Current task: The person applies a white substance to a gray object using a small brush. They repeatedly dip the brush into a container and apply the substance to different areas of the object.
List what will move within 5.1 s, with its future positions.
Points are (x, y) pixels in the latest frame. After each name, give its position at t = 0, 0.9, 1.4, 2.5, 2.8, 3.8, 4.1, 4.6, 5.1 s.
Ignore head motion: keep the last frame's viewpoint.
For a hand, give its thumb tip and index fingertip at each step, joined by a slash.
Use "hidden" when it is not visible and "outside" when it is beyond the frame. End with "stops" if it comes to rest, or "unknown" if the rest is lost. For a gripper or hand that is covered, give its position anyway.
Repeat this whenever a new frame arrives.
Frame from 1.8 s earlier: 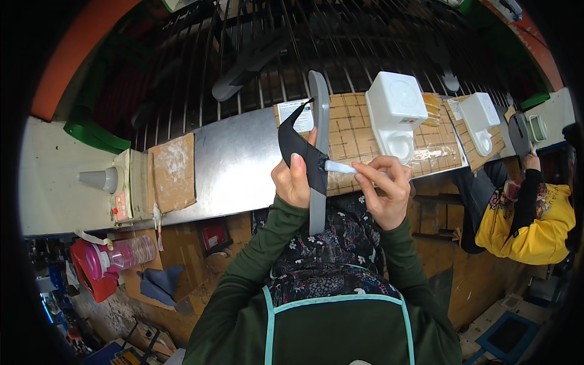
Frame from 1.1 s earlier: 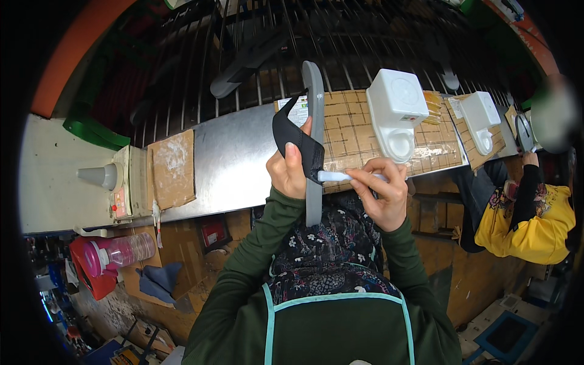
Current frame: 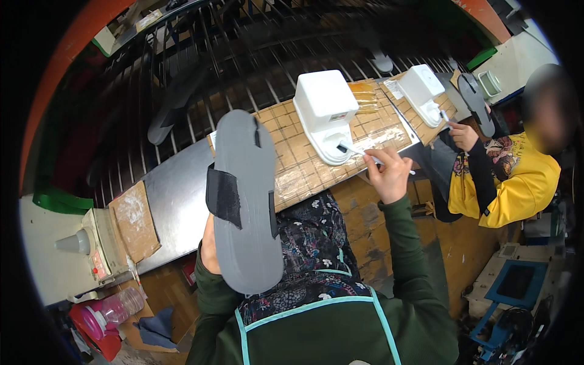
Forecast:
gray sandal with black strap: (246, 201) (237, 174) (236, 178) (238, 174) (242, 174) (258, 149) (268, 141) (287, 139) (299, 143)
small white-handled brush: (368, 155) (314, 205) (295, 195) (290, 188) (296, 189) (313, 171) (324, 161) (337, 145) (344, 142)
left hand: (221, 217)/(236, 186) (278, 218)/(224, 159) (278, 226)/(221, 164) (276, 229)/(223, 157) (275, 227)/(225, 151) (278, 192)/(239, 118) (284, 177)/(248, 111) (292, 154)/(273, 112) (284, 136)/(294, 125)
right hand: (365, 157)/(368, 153) (316, 208)/(313, 198) (302, 201)/(299, 191) (299, 190)/(292, 182) (306, 192)/(297, 183) (319, 174)/(312, 163) (331, 165)/(324, 153) (343, 151)/(339, 136) (352, 146)/(345, 132)

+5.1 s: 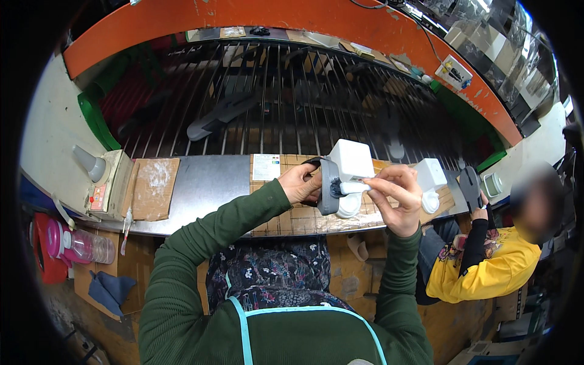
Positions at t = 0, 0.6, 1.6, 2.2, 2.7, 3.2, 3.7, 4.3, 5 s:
gray sandal with black strap: (327, 185) (330, 211) (327, 235) (327, 240) (325, 242) (323, 245) (324, 249) (323, 246) (321, 244)
small white-handled brush: (363, 187) (360, 188) (348, 197) (342, 204) (343, 212) (344, 223) (343, 201) (342, 211) (344, 220)
left hand: (322, 173)/(325, 173) (315, 176)/(338, 203) (309, 191)/(337, 225) (302, 193)/(335, 226) (300, 192)/(337, 217) (299, 194)/(333, 227) (305, 204)/(331, 237) (304, 197)/(333, 235) (301, 195)/(332, 224)
right hand: (367, 193)/(367, 179) (365, 191)/(362, 180) (355, 199)/(351, 188) (349, 207)/(345, 195) (350, 214)/(346, 204) (350, 225)/(347, 216) (350, 206)/(347, 197) (349, 213)/(344, 204) (350, 222)/(346, 214)

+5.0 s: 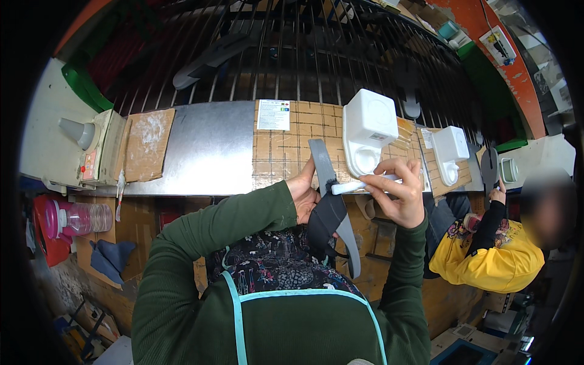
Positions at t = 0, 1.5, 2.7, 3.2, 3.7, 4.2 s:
gray sandal with black strap: (331, 208) (333, 213) (334, 210) (326, 203) (304, 181) (292, 141)
small white-handled brush: (360, 184) (362, 167) (362, 185) (351, 177) (379, 187) (374, 201)
left hand: (312, 150)/(345, 185) (317, 157)/(347, 196) (325, 162)/(343, 184) (310, 166)/(332, 162) (270, 134)/(300, 135) (224, 139)/(258, 119)
right hand: (367, 188)/(364, 178) (369, 173)/(368, 162) (364, 191)/(362, 179) (355, 180)/(354, 170) (380, 192)/(379, 181) (360, 193)/(342, 190)

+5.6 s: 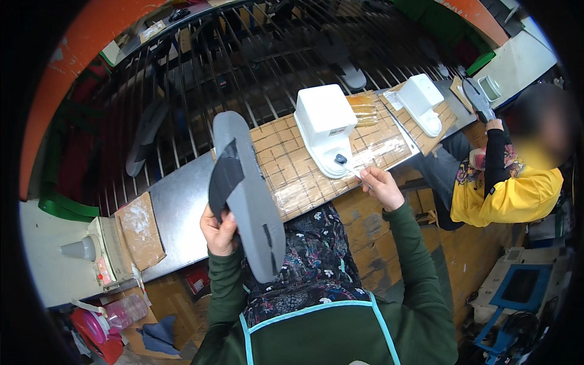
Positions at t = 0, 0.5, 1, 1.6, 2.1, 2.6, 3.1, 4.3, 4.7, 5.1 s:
gray sandal with black strap: (246, 193) (274, 188) (274, 193) (278, 198) (276, 198) (272, 197) (269, 195) (269, 185) (265, 177) (261, 177)
small white-handled brush: (359, 175) (323, 188) (304, 184) (313, 164) (312, 172) (310, 178) (308, 184) (307, 188) (301, 199) (300, 193)
left hand: (233, 212)/(226, 195) (271, 209)/(264, 201) (275, 221)/(267, 208) (275, 227)/(267, 211) (272, 225)/(264, 206) (266, 223)/(258, 204) (259, 220)/(252, 200) (256, 208)/(254, 184) (249, 195)/(246, 177) (241, 195)/(240, 170)
right hand: (360, 173)/(357, 181) (325, 192)/(327, 180) (308, 189)/(310, 177) (321, 171)/(321, 157) (320, 178)/(318, 165) (320, 183)/(316, 170) (321, 187)/(314, 174) (317, 188)/(311, 177) (308, 201)/(301, 188) (304, 192)/(300, 180)

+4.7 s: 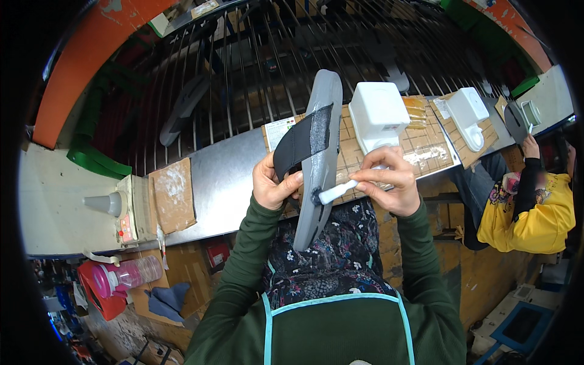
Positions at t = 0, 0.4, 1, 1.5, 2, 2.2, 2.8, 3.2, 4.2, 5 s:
gray sandal with black strap: (318, 159) (315, 158) (292, 151) (305, 160) (316, 164) (315, 165) (313, 156) (311, 148) (311, 138) (305, 130)
small white-handled brush: (350, 185) (350, 180) (345, 197) (347, 176) (356, 168) (356, 173) (355, 183) (355, 183) (357, 164) (355, 176)
left hand: (300, 173)/(299, 156) (293, 171)/(293, 148) (292, 168)/(283, 166) (303, 184)/(295, 170) (310, 190)/(301, 172) (309, 191)/(302, 172) (305, 176)/(297, 158) (304, 164)/(297, 148) (304, 147)/(297, 140) (296, 129)/(289, 127)
right hand: (356, 189)/(353, 175) (354, 179)/(352, 167) (348, 206)/(345, 197) (350, 183)/(351, 171) (362, 176)/(362, 162) (363, 179)/(361, 165) (359, 190)/(359, 176) (358, 189)/(358, 175) (362, 173)/(364, 161) (357, 184)/(360, 170)

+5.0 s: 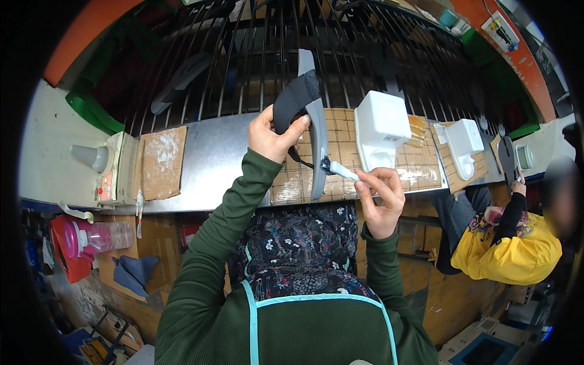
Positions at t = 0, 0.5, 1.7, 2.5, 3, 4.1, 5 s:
gray sandal with black strap: (314, 121) (314, 114) (338, 115) (332, 113) (299, 117) (286, 148) (310, 154)
small white-handled brush: (352, 176) (356, 172) (372, 136) (367, 138) (324, 182) (333, 146) (346, 169)
left hand: (306, 119)/(299, 115) (305, 106)/(299, 110) (327, 94)/(322, 106) (324, 92)/(330, 104) (269, 120)/(293, 110) (272, 161)/(282, 143) (299, 169)/(295, 154)
right hand: (354, 184)/(359, 171) (356, 180)/(362, 169) (376, 145)/(384, 130) (369, 145)/(372, 130) (328, 187)/(332, 173) (337, 154)/(342, 141) (349, 171)/(353, 161)

